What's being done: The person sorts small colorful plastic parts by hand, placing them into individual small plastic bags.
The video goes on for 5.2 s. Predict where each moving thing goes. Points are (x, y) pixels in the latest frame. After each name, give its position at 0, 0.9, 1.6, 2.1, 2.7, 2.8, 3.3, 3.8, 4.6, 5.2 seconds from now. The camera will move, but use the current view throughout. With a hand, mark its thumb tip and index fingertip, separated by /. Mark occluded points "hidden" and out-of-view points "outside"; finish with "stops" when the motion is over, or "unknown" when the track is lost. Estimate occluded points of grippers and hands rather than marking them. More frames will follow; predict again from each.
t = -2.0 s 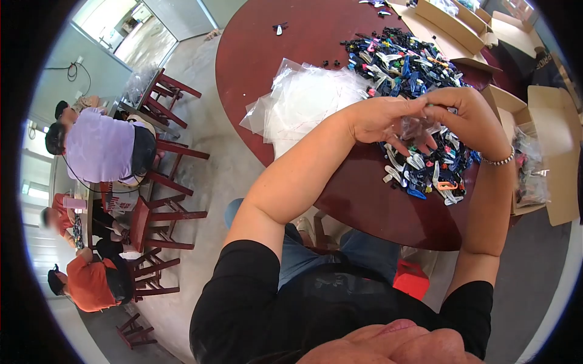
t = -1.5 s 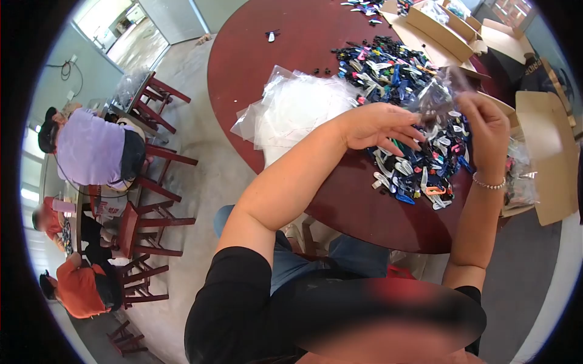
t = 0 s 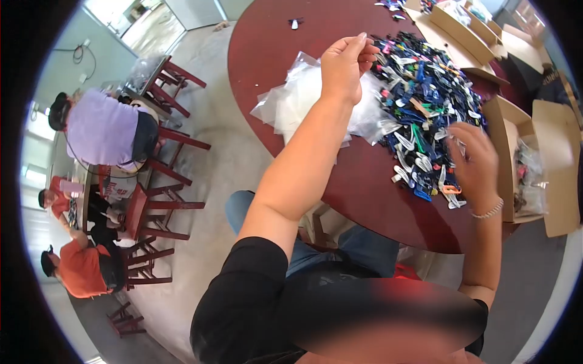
small clear plastic bag: hidden (393, 118) (432, 124) (440, 111) (445, 131) (447, 128) (431, 134) (434, 124) (428, 105) (432, 109)
left hand: (361, 36)/(368, 43) (415, 70)/(419, 89) (427, 132)/(427, 134) (428, 126)/(428, 125) (425, 141)/(433, 138) (421, 145)/(429, 139) (418, 159)/(447, 142) (426, 150)/(437, 139) (424, 134)/(431, 119) (425, 136)/(432, 122)
right hand: (454, 141)/(453, 131) (429, 118)/(428, 114) (440, 123)/(441, 112) (440, 121)/(442, 113) (433, 140)/(435, 129) (434, 139)/(436, 131) (422, 148)/(423, 135) (434, 143)/(435, 134) (480, 149)/(485, 150) (483, 136)/(483, 135)

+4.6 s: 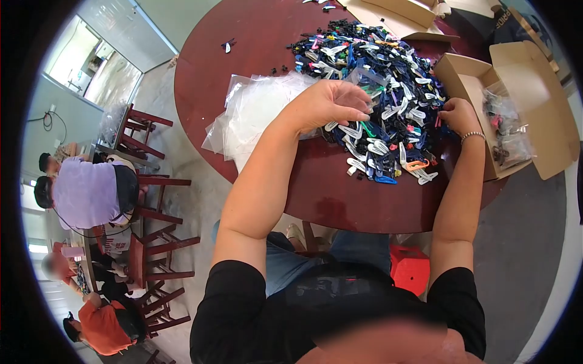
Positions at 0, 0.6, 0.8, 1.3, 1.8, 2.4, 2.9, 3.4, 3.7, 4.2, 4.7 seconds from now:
small clear plastic bag: (361, 87) (365, 90) (368, 89) (372, 93) (334, 67) (344, 66) (373, 92) (373, 93) (376, 98) (359, 81) (354, 78)
left hand: (362, 118)/(369, 100) (364, 121)/(371, 104) (366, 122)/(372, 105) (369, 127)/(376, 111) (350, 80)/(355, 78) (353, 85)/(358, 84) (373, 121)/(381, 114) (376, 123)/(386, 116) (376, 127)/(385, 121) (360, 85)/(381, 98) (358, 80)/(374, 96)
right hand: (442, 113)/(447, 113) (438, 99)/(438, 98) (423, 90)/(421, 87) (399, 88)/(398, 78) (409, 142)/(404, 131) (395, 141)/(386, 130) (412, 99)/(410, 80) (399, 94)/(394, 83) (402, 92)/(400, 81) (401, 88)/(396, 78) (404, 138)/(402, 127)

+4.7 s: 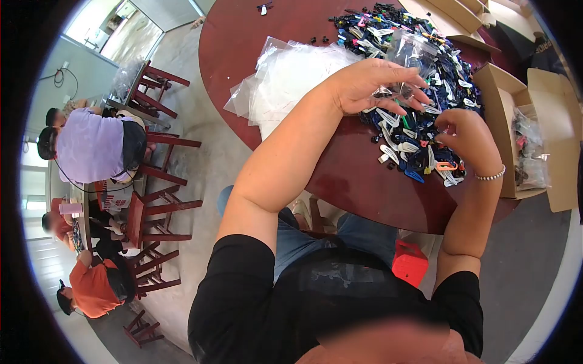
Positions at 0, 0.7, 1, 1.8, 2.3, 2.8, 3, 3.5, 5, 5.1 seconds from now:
small clear plastic bag: (408, 66) (420, 88) (423, 87) (423, 90) (426, 89) (419, 80) (431, 98) (524, 116) hidden hidden
left hand: (414, 68)/(423, 88) (425, 113)/(430, 113) (425, 109)/(429, 110) (426, 113)/(428, 113) (424, 112)/(430, 112) (420, 72)/(433, 99) (425, 90)/(434, 113) (427, 104)/(430, 107) (345, 20)/(351, 25) (347, 21)/(354, 27)
right hand: (441, 138)/(441, 126) (441, 96)/(445, 83) (450, 94)/(455, 81) (454, 97)/(448, 84) (450, 100)/(446, 94) (447, 97)/(451, 79) (452, 96)/(451, 85) (539, 118)/(537, 118) (350, 101)/(347, 97) (351, 101)/(351, 98)

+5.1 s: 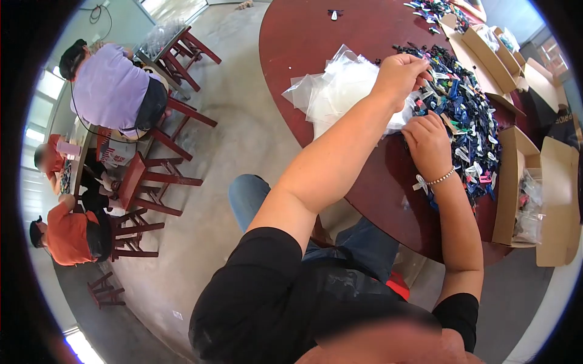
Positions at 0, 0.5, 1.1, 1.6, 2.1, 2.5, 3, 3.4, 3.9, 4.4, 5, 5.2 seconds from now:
small clear plastic bag: hidden hidden (406, 129) (484, 124) (471, 133) (469, 135) (476, 139) (468, 146) (463, 155) (472, 143) (463, 123) (463, 124)
left hand: (426, 61)/(429, 68) (432, 72)/(433, 78) (436, 80)/(435, 87) (453, 77)/(447, 95) (460, 117)/(460, 127) (464, 130)/(463, 134) (451, 149)/(456, 142) (446, 151)/(456, 141) (448, 174)/(468, 157) (454, 160)/(456, 147) (452, 146)/(458, 135) (454, 147)/(458, 136)
right hand: (407, 130)/(408, 127) (409, 132)/(409, 121) (420, 152)/(428, 149) (503, 148)/(506, 143) (452, 153)/(465, 141) (476, 144)/(487, 132) (482, 147)/(485, 139) (480, 155)/(474, 148) (453, 174)/(457, 167) (495, 155)/(497, 149) (479, 164)/(486, 156) (476, 160)/(486, 148)

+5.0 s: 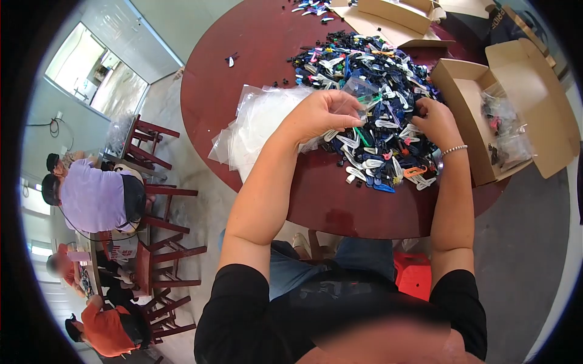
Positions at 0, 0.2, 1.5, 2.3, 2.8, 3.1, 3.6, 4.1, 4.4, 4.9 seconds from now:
small clear plastic bag: (358, 96) (359, 96) (362, 98) (364, 99) (364, 98) (365, 101) (365, 101) (366, 101) (364, 100) (375, 117)
left hand: (357, 124)/(362, 109) (358, 125)/(362, 110) (362, 126)/(361, 113) (363, 129)/(365, 116) (363, 128)/(365, 115) (365, 126)/(365, 116) (364, 128)/(365, 117) (363, 129)/(365, 116) (364, 128)/(367, 117) (376, 144)/(376, 133)
right hand: (415, 120)/(419, 107) (410, 118)/(415, 100) (391, 114)/(390, 95) (408, 93)/(402, 87) (412, 97)/(412, 101) (415, 109)/(413, 102) (412, 107)/(410, 103) (410, 128)/(409, 124) (408, 120)/(409, 115) (386, 113)/(382, 99)

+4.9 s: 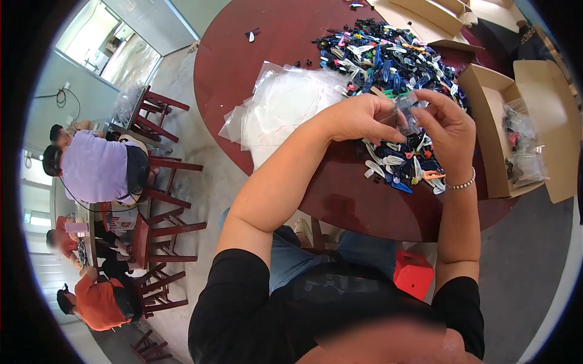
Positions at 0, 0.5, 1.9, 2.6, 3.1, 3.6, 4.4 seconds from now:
small clear plastic bag: (405, 113) (371, 69) (384, 78) (391, 88) (392, 103) (426, 95) (527, 165)
left hand: (404, 142)/(403, 130) (381, 82)/(387, 80) (391, 100)/(396, 98) (393, 108)/(397, 104) (398, 115)/(412, 117) (398, 116)/(411, 118) (398, 113)/(406, 110)
right hand: (418, 111)/(415, 96) (417, 140)/(415, 128) (418, 123)/(418, 117) (425, 109)/(429, 94) (414, 112)/(421, 78) (438, 109)/(441, 109) (530, 173)/(534, 173)

